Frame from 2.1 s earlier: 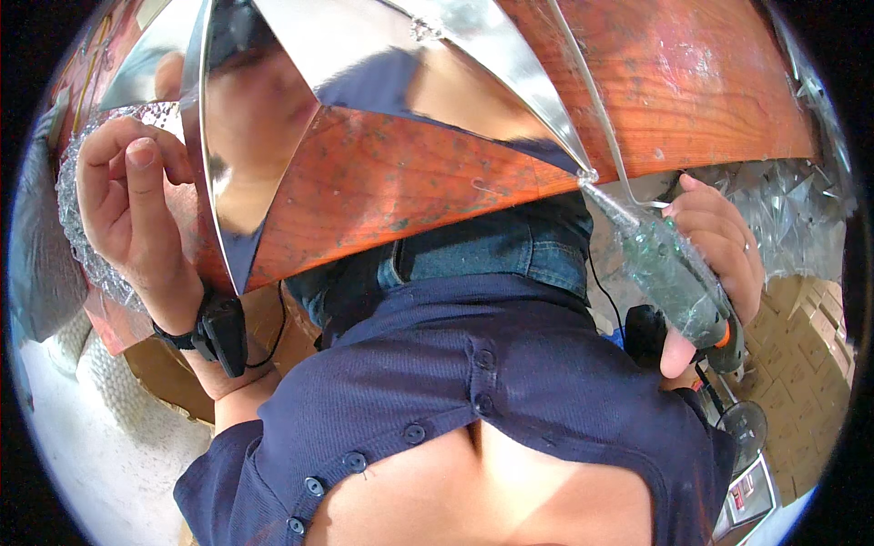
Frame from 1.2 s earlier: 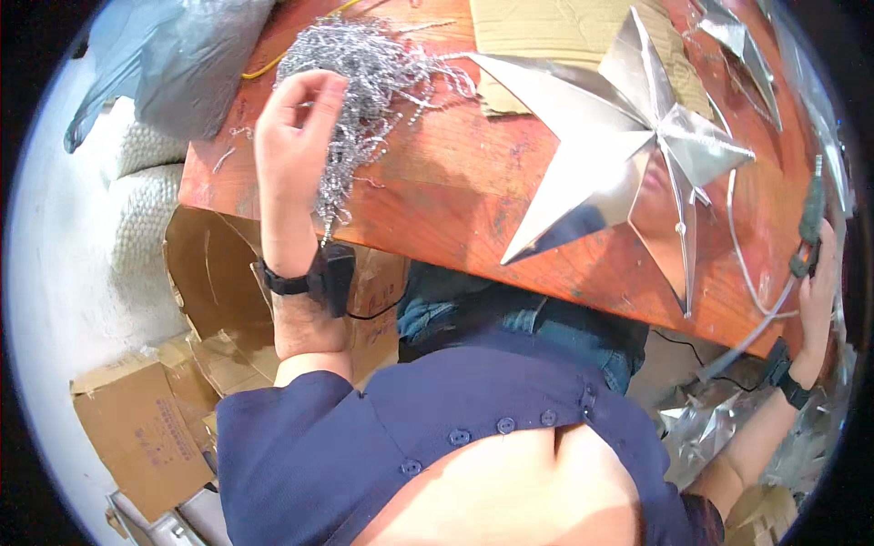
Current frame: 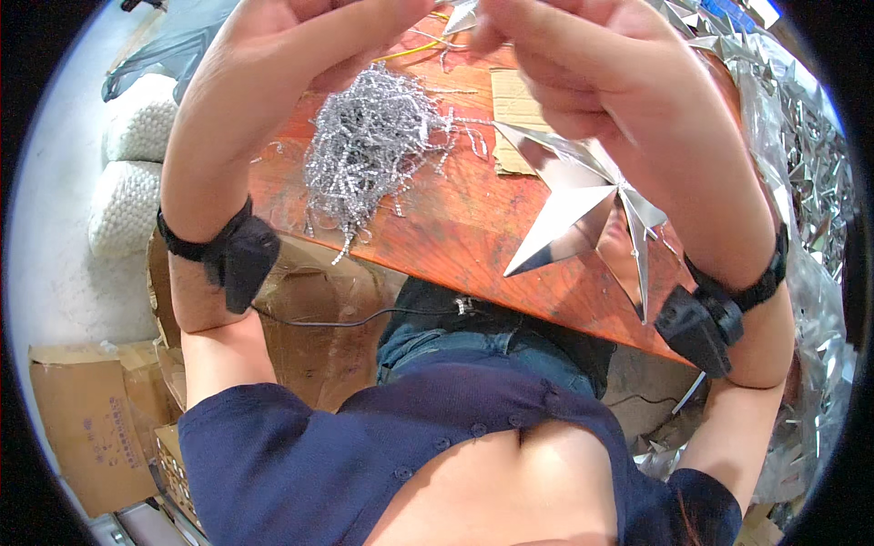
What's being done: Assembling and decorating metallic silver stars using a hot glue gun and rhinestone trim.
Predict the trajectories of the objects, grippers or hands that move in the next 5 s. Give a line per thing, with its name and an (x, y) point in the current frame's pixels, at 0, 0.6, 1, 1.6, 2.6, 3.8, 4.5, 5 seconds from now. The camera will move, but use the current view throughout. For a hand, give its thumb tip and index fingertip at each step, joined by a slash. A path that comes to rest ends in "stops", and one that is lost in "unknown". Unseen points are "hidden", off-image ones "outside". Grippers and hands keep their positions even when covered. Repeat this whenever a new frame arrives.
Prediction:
rhinestone trim strand: (448, 34) (712, 206) (676, 189) hidden (621, 202) (638, 207) (638, 223) (637, 235)
left hand: outside (679, 159)/(657, 160) (684, 178)/(678, 176) (629, 200)/(625, 192) (594, 264)/(607, 206) (571, 273)/(606, 167) (578, 282)/(620, 198) (569, 272)/(608, 190)
right hand: outside/(473, 44) (755, 255)/(742, 275) (710, 222)/(711, 204) (647, 221)/(647, 207) (630, 217)/(633, 207) (637, 236)/(645, 201) (651, 266)/(649, 233) (671, 308)/(668, 269)

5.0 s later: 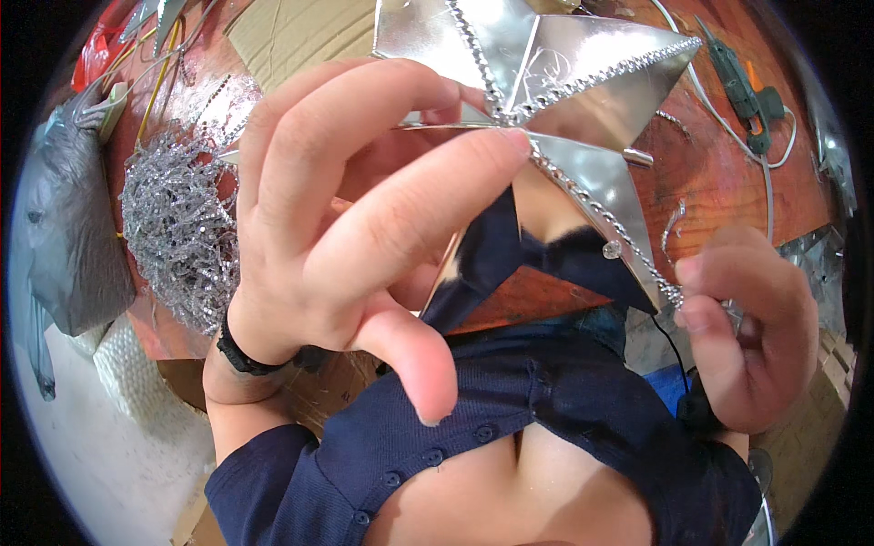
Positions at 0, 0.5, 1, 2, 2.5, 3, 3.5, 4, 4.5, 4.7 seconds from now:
large silver star: (508, 120) (490, 113) (485, 109) (404, 85) (396, 83) (383, 82) (374, 79) stops
rhinestone trim strand: (601, 216) (560, 195) (555, 193) (534, 199) (533, 207) (528, 202) (509, 192) (522, 198) (537, 214) (537, 213)
left hand: (449, 430)/(486, 142) (466, 388)/(447, 129) (483, 309)/(463, 142) (444, 203)/(441, 112) (451, 349)/(422, 105) (466, 271)/(408, 79) unknown
right hand: (693, 303)/(685, 257) (658, 298)/(642, 262) (649, 307)/(639, 268) (656, 328)/(663, 320) (642, 311)/(657, 297) (631, 299)/(638, 277) (632, 295)/(637, 272) (631, 292)/(634, 262) (617, 295)/(629, 234) (623, 303)/(642, 216)

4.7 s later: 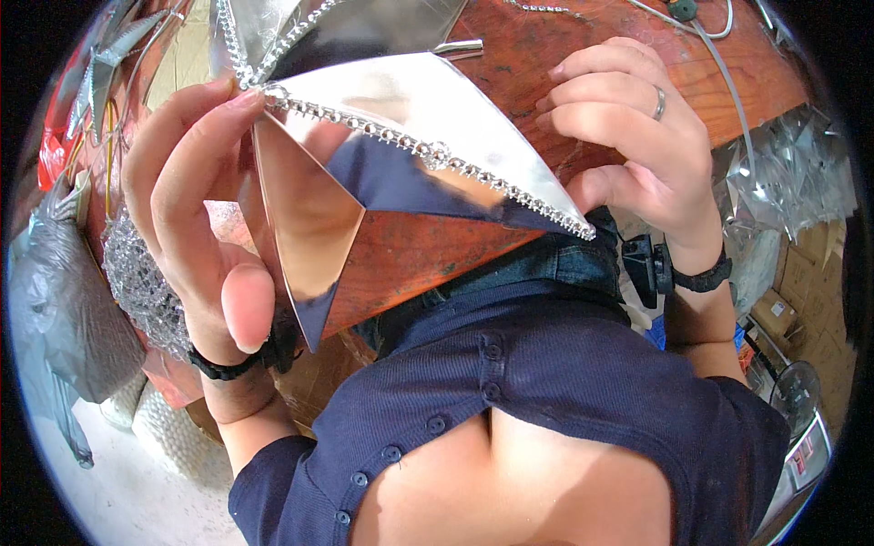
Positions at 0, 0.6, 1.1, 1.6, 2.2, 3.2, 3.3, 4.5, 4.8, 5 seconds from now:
large silver star: (273, 90) (303, 91) (351, 66) (389, 54) (429, 53) (495, 85) (496, 85) (450, 62) (454, 51) (448, 53)
rhinestone trim strand: (430, 153) (434, 156) (460, 129) (460, 129) (460, 129) (487, 146) (490, 147) (557, 38) stops
left hand: (314, 255)/(226, 97) (244, 373)/(235, 95) unknown
right hand: (572, 223)/(565, 118) (628, 56)/(639, 19) (734, 90)/(698, 54) (738, 19)/outside (610, 69)/(582, 28) (428, 130)/(329, 114) (422, 126)/(329, 112) (723, 15)/outside outside unknown

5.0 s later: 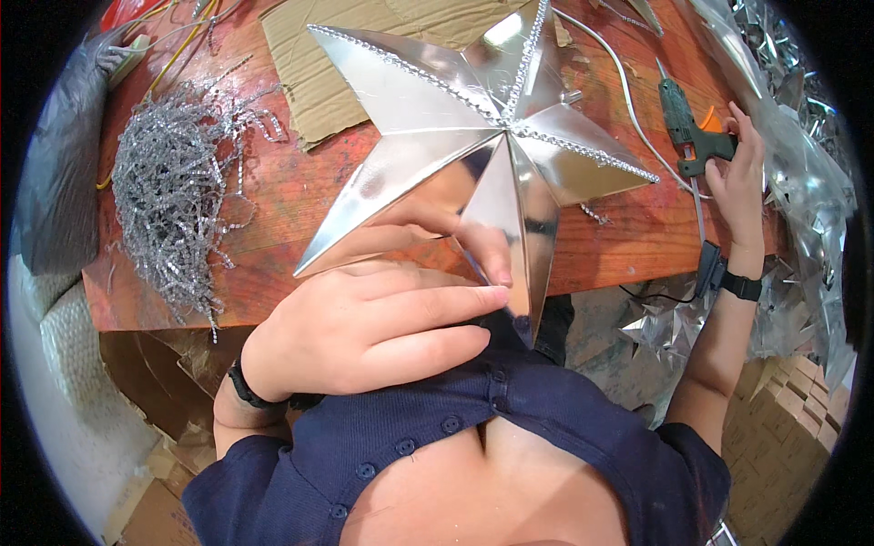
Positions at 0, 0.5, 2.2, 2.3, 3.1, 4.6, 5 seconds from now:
large silver star: (505, 134) (511, 144) (522, 163) (528, 164) (507, 146) (483, 105) (496, 110)
green hot glue gun: (688, 126) (822, 221) (727, 286) (743, 284) (634, 342) (646, 340) (644, 341)
left hand: (443, 354)/(466, 333) (353, 243)/(336, 208) (375, 377)/(392, 313) (375, 375)/(391, 310) (387, 331)/(385, 276) (432, 251)/(426, 232) (431, 253)/(421, 231)
right hand: (718, 155)/(723, 108) (841, 228)/(832, 198) (668, 421)/(661, 288) (684, 427)/(680, 295) (625, 437)/(647, 318) (637, 410)/(643, 314) (635, 412)/(642, 320)

